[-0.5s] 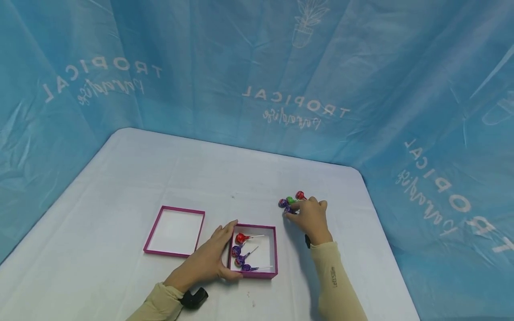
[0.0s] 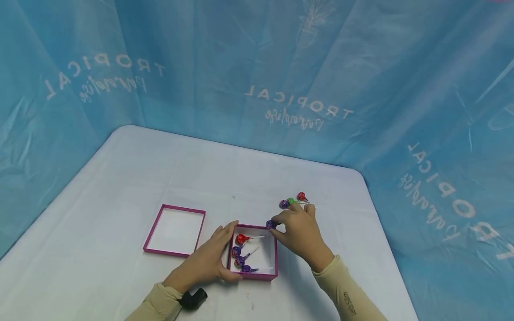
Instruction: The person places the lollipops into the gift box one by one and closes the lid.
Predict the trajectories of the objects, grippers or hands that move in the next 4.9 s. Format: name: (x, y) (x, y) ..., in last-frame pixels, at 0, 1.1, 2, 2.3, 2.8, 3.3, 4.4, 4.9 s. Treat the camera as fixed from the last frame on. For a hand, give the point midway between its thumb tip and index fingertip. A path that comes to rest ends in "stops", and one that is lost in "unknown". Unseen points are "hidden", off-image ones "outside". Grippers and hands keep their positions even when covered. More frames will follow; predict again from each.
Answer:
purple lollipop: (271, 225) (245, 252) stops
right hand: (273, 227) (245, 256) (246, 258) (246, 258) (247, 247) (253, 217) (278, 200) (283, 199)

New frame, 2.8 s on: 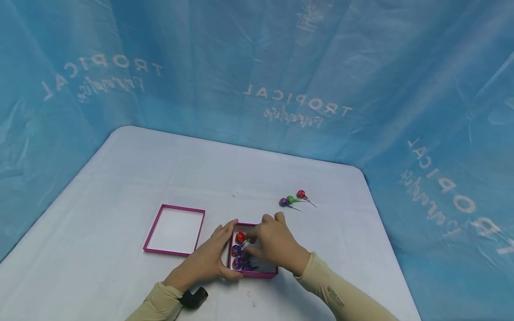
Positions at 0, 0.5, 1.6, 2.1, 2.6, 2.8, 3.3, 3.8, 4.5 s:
right hand: (247, 246) (252, 216) (277, 198) (283, 198) (285, 200) (285, 200) stops

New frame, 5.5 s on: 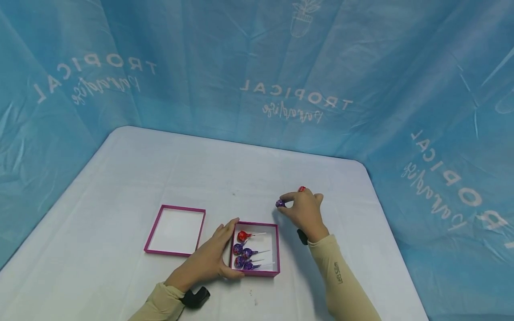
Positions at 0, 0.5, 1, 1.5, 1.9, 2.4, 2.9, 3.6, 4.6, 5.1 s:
purple lollipop: (280, 204) (275, 208) (272, 215) (262, 222) (260, 230) (254, 240) (249, 245) (249, 248) (251, 257) (251, 257)
right hand: (280, 204) (275, 209) (271, 217) (262, 224) (258, 232) (252, 241) (249, 247) (250, 252) (251, 262) (252, 261)

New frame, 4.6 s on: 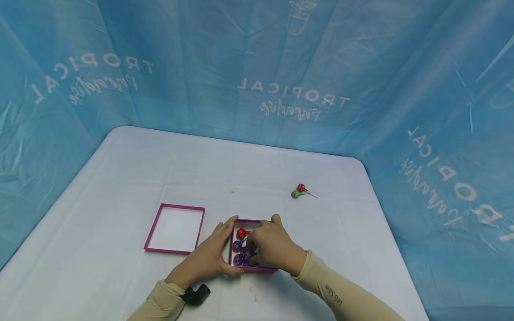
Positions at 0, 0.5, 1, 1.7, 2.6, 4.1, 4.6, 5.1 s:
green lollipop: (296, 193) (296, 193) (296, 193) hidden (296, 193) (294, 194) (290, 196) (282, 194)
right hand: (250, 259) (251, 258) (260, 232) (288, 202) (297, 192) (297, 194) (292, 199) (283, 199)

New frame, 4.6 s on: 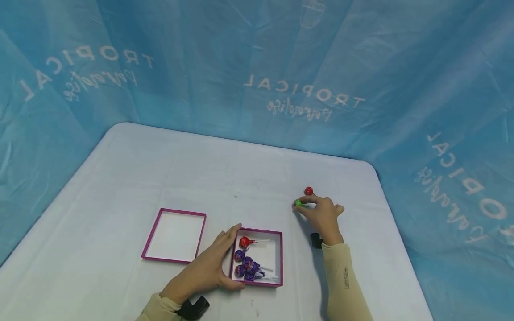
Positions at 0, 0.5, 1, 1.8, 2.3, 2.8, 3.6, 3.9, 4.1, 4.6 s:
green lollipop: (297, 203) (289, 201) (281, 211) (268, 220) (262, 228) (254, 238) (249, 249) stops
right hand: (298, 205) (289, 205) (281, 214) (268, 222) (261, 231) (253, 241) (250, 253) stops

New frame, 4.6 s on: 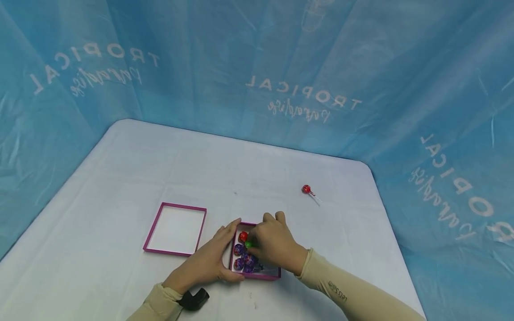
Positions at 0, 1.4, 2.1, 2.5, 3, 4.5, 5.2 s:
right hand: (250, 249) (257, 225) (280, 188) (296, 184) (309, 185) (305, 190) (296, 190)

